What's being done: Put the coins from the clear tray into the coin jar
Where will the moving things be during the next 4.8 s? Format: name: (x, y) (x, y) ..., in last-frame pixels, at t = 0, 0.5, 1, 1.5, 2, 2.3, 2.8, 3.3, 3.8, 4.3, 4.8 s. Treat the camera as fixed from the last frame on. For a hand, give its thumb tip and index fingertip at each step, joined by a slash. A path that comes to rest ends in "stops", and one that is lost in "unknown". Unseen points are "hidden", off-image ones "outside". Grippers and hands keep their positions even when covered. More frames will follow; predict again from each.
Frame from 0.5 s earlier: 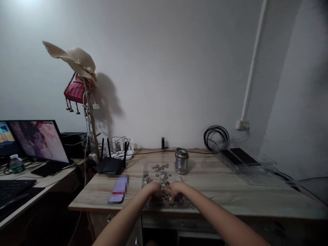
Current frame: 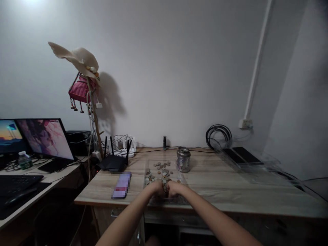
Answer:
handful of coins: hidden (165, 191) (167, 191) (163, 171) (159, 163) (158, 165) (158, 165) (159, 165) (160, 165) (158, 165) (159, 162)
small coin: hidden hidden hidden hidden hidden hidden hidden (162, 160) (168, 152) (185, 150) hidden
left hand: (162, 199)/(163, 197) (163, 197)/(167, 198) (167, 197)/(169, 197) (166, 168)/(165, 170) (161, 158)/(161, 161) (160, 158)/(161, 161) (162, 161)/(163, 162) (163, 159)/(164, 162) (163, 159)/(164, 163) (161, 161)/(163, 162) (164, 159)/(163, 156)
right hand: (171, 200)/(170, 198) (173, 199)/(172, 197) (174, 200)/(175, 196) (165, 169)/(167, 170) (160, 158)/(161, 163) (161, 157)/(161, 162) (184, 146)/(184, 149) (169, 153)/(167, 151) (169, 152)/(167, 151) (185, 149)/(185, 150) (162, 158)/(160, 162)

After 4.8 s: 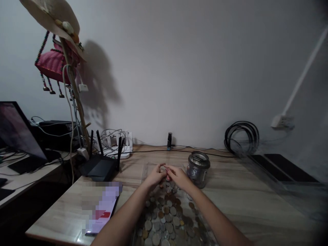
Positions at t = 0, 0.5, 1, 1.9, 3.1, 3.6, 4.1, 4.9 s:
handful of coins: (162, 174) (161, 180) (160, 180) (158, 180) (160, 177) (160, 178) (159, 178) (157, 174)
left hand: (170, 172)/(167, 164) (167, 173)/(169, 174) (166, 175)/(168, 175) (165, 174)/(165, 173) (163, 173)/(168, 171) (164, 176)/(169, 172) (166, 171)/(166, 171) (159, 170)/(161, 167)
right hand: (168, 169)/(164, 173) (188, 158)/(185, 154) (203, 154)/(202, 155) (162, 181)/(158, 181) (167, 176)/(163, 172) (197, 154)/(194, 151) (201, 155)/(200, 154) (198, 153)/(197, 147)

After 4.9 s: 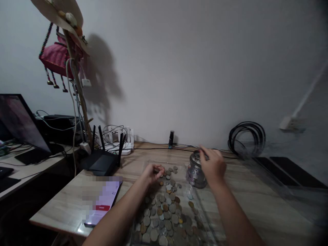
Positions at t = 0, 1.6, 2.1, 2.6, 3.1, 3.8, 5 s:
handful of coins: (157, 172) (160, 176) (160, 173) (162, 178) hidden hidden hidden
small coin: hidden hidden hidden (179, 163) (199, 146) (201, 152) hidden
left hand: (160, 168)/(162, 165) (164, 175)/(165, 168) (160, 162)/(165, 165) (163, 163)/(170, 169) (158, 159)/(166, 163) (157, 156)/(165, 159) outside/(169, 219)
right hand: (201, 152)/(199, 146) (204, 152)/(204, 155) (180, 161)/(177, 159) (183, 161)/(181, 162) (196, 150)/(196, 151) (203, 152)/(202, 153) unknown

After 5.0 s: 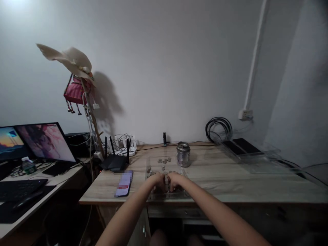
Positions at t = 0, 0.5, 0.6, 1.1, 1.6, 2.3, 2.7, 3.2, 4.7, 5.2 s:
handful of coins: hidden (169, 184) (169, 185) (169, 184) (164, 162) (159, 160) stops
left hand: (165, 194)/(166, 183) (169, 192)/(171, 188) (168, 192)/(170, 188) (166, 195)/(168, 194) (165, 161)/(166, 162) (162, 154)/(163, 158) (160, 155)/(162, 159) stops

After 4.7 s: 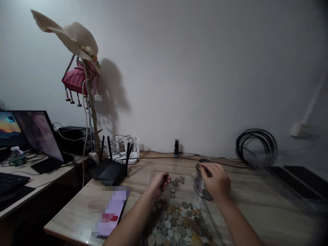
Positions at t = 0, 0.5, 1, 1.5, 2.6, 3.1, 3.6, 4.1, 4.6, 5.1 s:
handful of coins: (165, 182) (165, 183) (165, 185) (167, 182) (166, 185) (170, 189) (163, 181) (170, 185) stops
small coin: hidden hidden hidden hidden (171, 177) (177, 182) (204, 161) hidden hidden hidden
small coin: hidden hidden hidden hidden hidden hidden hidden (175, 181) (196, 161) (208, 162)
left hand: (167, 173)/(169, 178) (170, 175)/(170, 180) (170, 176)/(171, 181) (169, 175)/(168, 179) (172, 176)/(175, 179) (177, 179)/(179, 185) (165, 176)/(164, 174) (173, 179)/(175, 178) (173, 179)/(176, 180) (171, 180)/(174, 178)
right hand: (201, 168)/(199, 165) (209, 161)/(207, 162) (209, 162)/(207, 163) (172, 176)/(170, 183) (209, 162)/(206, 163) (175, 180)/(174, 184) (208, 161)/(205, 162) (175, 177)/(173, 177) (196, 163)/(195, 162) (209, 162)/(208, 163)

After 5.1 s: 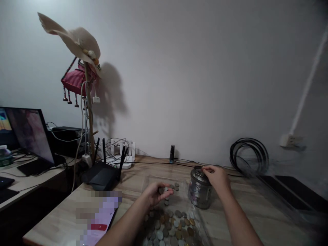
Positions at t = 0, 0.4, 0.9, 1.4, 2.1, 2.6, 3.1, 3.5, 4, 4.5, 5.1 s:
small coin: hidden (167, 188) (176, 184) hidden hidden hidden hidden hidden hidden hidden hidden
right hand: (203, 169)/(202, 169) (177, 182)/(172, 178) (178, 181)/(178, 182) unknown

